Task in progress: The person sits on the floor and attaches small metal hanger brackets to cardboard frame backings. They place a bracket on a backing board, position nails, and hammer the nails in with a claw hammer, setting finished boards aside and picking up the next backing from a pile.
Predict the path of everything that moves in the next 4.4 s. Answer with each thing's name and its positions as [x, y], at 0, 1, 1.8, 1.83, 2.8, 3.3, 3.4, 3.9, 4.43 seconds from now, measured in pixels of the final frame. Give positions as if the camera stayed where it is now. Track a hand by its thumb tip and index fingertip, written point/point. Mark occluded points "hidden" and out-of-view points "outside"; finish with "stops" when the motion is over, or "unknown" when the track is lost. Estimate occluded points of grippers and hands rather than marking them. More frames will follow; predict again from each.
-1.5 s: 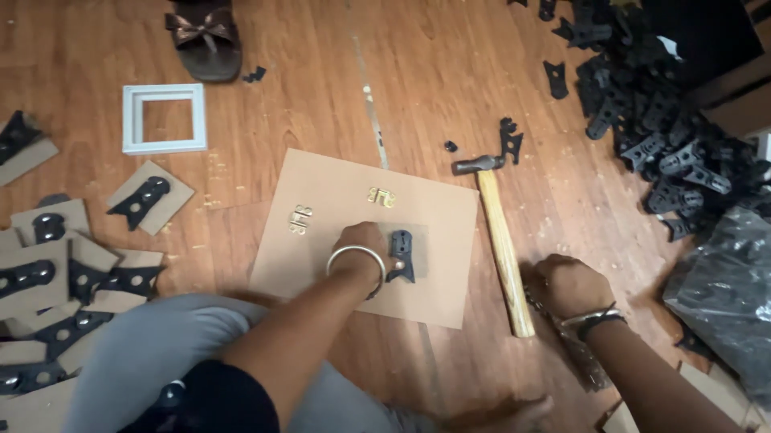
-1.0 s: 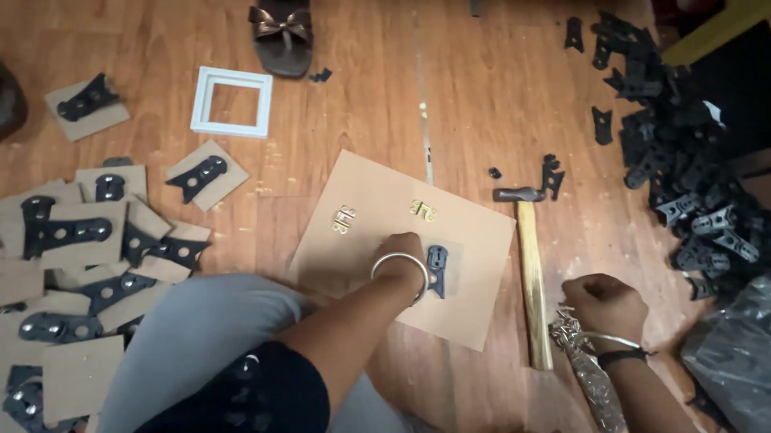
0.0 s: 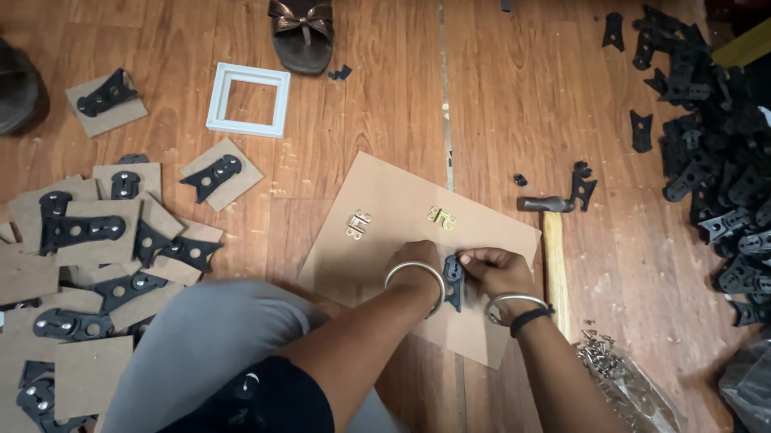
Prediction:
wooden-handled hammer: [555, 271] [555, 271] [515, 299] [517, 296] [600, 301] [517, 280] stops
black plastic bracket: [453, 280] [449, 283] [454, 282] [454, 282] [452, 274] [456, 283] [456, 284] [453, 281] [454, 306]
small cardboard backing: [467, 289] [451, 291] [468, 284] [470, 282] [468, 272] [473, 282] [472, 284] [468, 284] [467, 299]
left hand: [439, 285]/[427, 268] [431, 269]/[429, 263] [448, 293]/[406, 210] [447, 292]/[403, 207] [436, 268]/[400, 196] [451, 298]/[401, 209] [452, 298]/[401, 209] [434, 265]/[398, 212] [443, 282]/[415, 226]
right hand: [463, 258]/[461, 257] [463, 252]/[456, 252] [549, 362]/[563, 336] [550, 361]/[565, 334] [566, 344]/[581, 331] [565, 344]/[568, 339] [562, 365]/[562, 354] [529, 373]/[549, 353] [518, 358]/[517, 348]

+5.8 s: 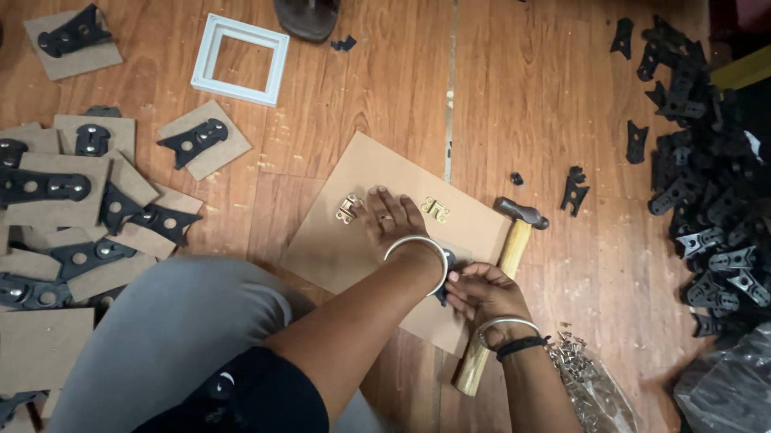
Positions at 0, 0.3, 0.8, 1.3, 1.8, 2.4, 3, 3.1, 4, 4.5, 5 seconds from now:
wooden-handled hammer: [505, 271] [505, 271] [505, 271] [505, 271] [505, 271] [505, 271] [505, 271] [505, 271] [563, 332] [513, 309] [530, 293]
small cardboard backing: [458, 260] hidden hidden hidden hidden hidden [458, 273] stops
left hand: [426, 248]/[402, 195] [438, 263]/[403, 195] [429, 248]/[403, 196] [438, 251]/[403, 194] [447, 264]/[404, 194] [458, 264]/[403, 194] [423, 272]/[403, 198] [431, 299]/[404, 202] stops
right hand: [457, 278]/[467, 270] [462, 275]/[462, 266] [464, 270]/[460, 265] [470, 266]/[469, 264] [460, 269]/[453, 267] [452, 266]/[446, 266] [470, 269]/[469, 260] [495, 278]/[502, 267] [542, 358]/[545, 344] [514, 343]/[523, 340] [528, 342]/[532, 330]

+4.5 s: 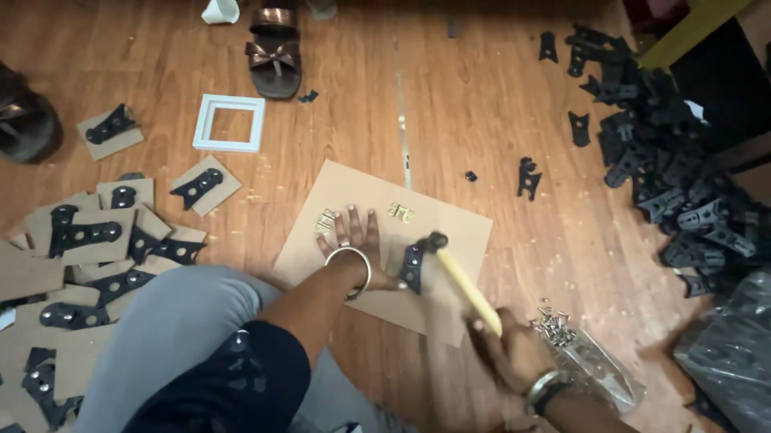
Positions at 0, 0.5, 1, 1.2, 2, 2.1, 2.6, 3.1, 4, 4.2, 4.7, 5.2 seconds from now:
wooden-handled hammer: [464, 285] [470, 265] [510, 293] [474, 251] [465, 249] [464, 248] [469, 249] [467, 252] [449, 261] [454, 259] [484, 229] [449, 268]
black plastic bracket: [412, 267] [409, 268] [407, 270] [414, 274] [415, 260] [415, 257] [424, 257] [416, 259] hidden hidden hidden hidden
small cardboard backing: [424, 268] [421, 265] [420, 267] [427, 271] [422, 258] [423, 256] [429, 255] [422, 259] [388, 239] [386, 243] stops
left hand: [402, 292]/[368, 209] [402, 294]/[370, 211] [404, 292]/[370, 211] [408, 294]/[374, 212] [440, 282]/[429, 231] [438, 277]/[429, 233] [437, 291]/[425, 236] [434, 273]/[430, 235] [387, 266]/[365, 217] [387, 270]/[366, 222] stops
right hand: [481, 322]/[494, 320] [489, 316]/[495, 307] [506, 322]/[506, 319] [481, 287]/[482, 305] [435, 294]/[463, 282] [435, 293]/[462, 281] [436, 295]/[464, 282] [442, 297]/[464, 281] [467, 308]/[475, 291] [467, 316]/[475, 301] [470, 290]/[486, 273] [472, 300]/[488, 283]

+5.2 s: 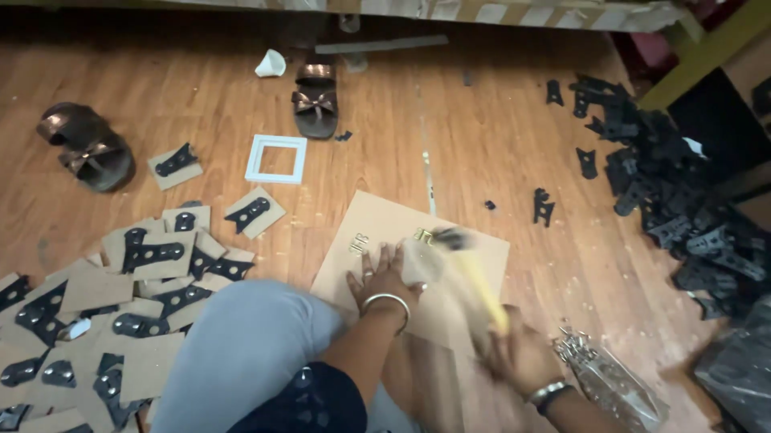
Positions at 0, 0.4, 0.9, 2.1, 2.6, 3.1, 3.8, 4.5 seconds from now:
wooden-handled hammer: [478, 285] [470, 281] [464, 283] [515, 308] stops
small cardboard backing: [422, 262] [421, 260] [416, 263] hidden hidden hidden [147, 286] [147, 286]
black plastic bracket: hidden hidden hidden hidden hidden hidden [619, 242] [520, 294]
right hand: [501, 316]/[514, 300] [494, 319]/[506, 304] [492, 318]/[500, 307] [732, 382]/[759, 411] [663, 337]/[682, 343] [571, 247]/[564, 245] [621, 255]/[632, 256] [537, 290]/[535, 272]

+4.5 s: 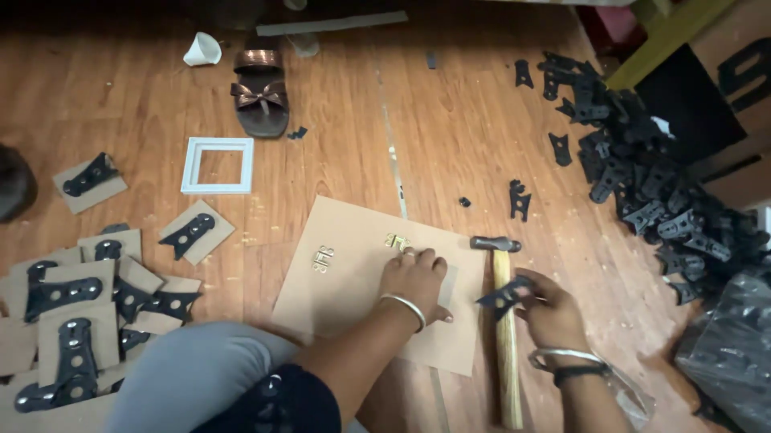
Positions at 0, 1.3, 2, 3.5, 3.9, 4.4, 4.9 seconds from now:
small cardboard backing: [442, 286] [414, 292] [431, 287] [413, 287] [435, 299] stops
black plastic bracket: [507, 296] [424, 297] [421, 294] [422, 295] [423, 301] stops
left hand: [449, 321]/[440, 266] [390, 284]/[394, 283] [412, 295]/[406, 288] [409, 295]/[406, 292] [420, 304]/[407, 291] stops
right hand: [525, 291]/[522, 272] [432, 306]/[441, 302] [430, 303]/[434, 302] [436, 300]/[435, 304] [544, 310]/[549, 311] [552, 320]/[554, 318] [460, 286]/[462, 273]

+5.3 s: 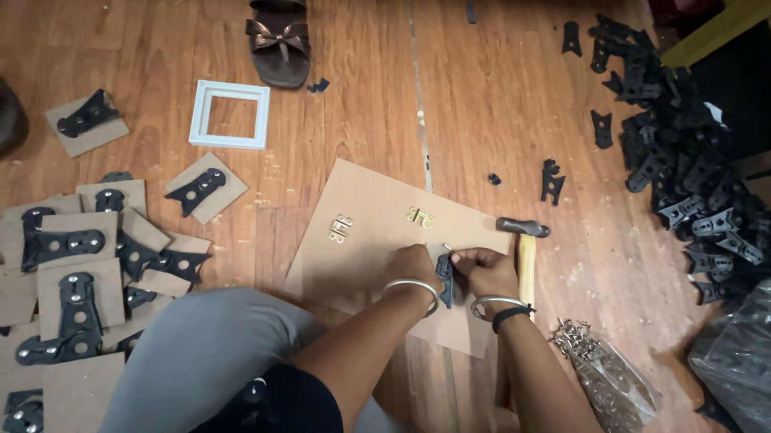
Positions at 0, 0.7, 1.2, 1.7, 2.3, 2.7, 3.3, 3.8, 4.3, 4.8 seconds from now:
wooden-handled hammer: [526, 283] [526, 283] [526, 283] [526, 283] [526, 283] [526, 283] [526, 283] [526, 283] [573, 302] [583, 300]
left hand: [432, 285]/[423, 268] [432, 278]/[422, 263] [430, 276]/[425, 266] [429, 279]/[424, 267] [432, 285]/[424, 267] [432, 284]/[423, 266] [430, 275]/[424, 264] [438, 286]/[426, 267] [440, 285]/[415, 246] [440, 284]/[401, 221]
right hand: [455, 258]/[453, 259] [459, 244]/[459, 242] [442, 238]/[452, 237] [456, 255]/[456, 252] [455, 257]/[454, 257] [453, 258]/[454, 259] [450, 252]/[454, 256] [478, 253]/[481, 252] [545, 327]/[553, 316] [560, 339]/[570, 314]

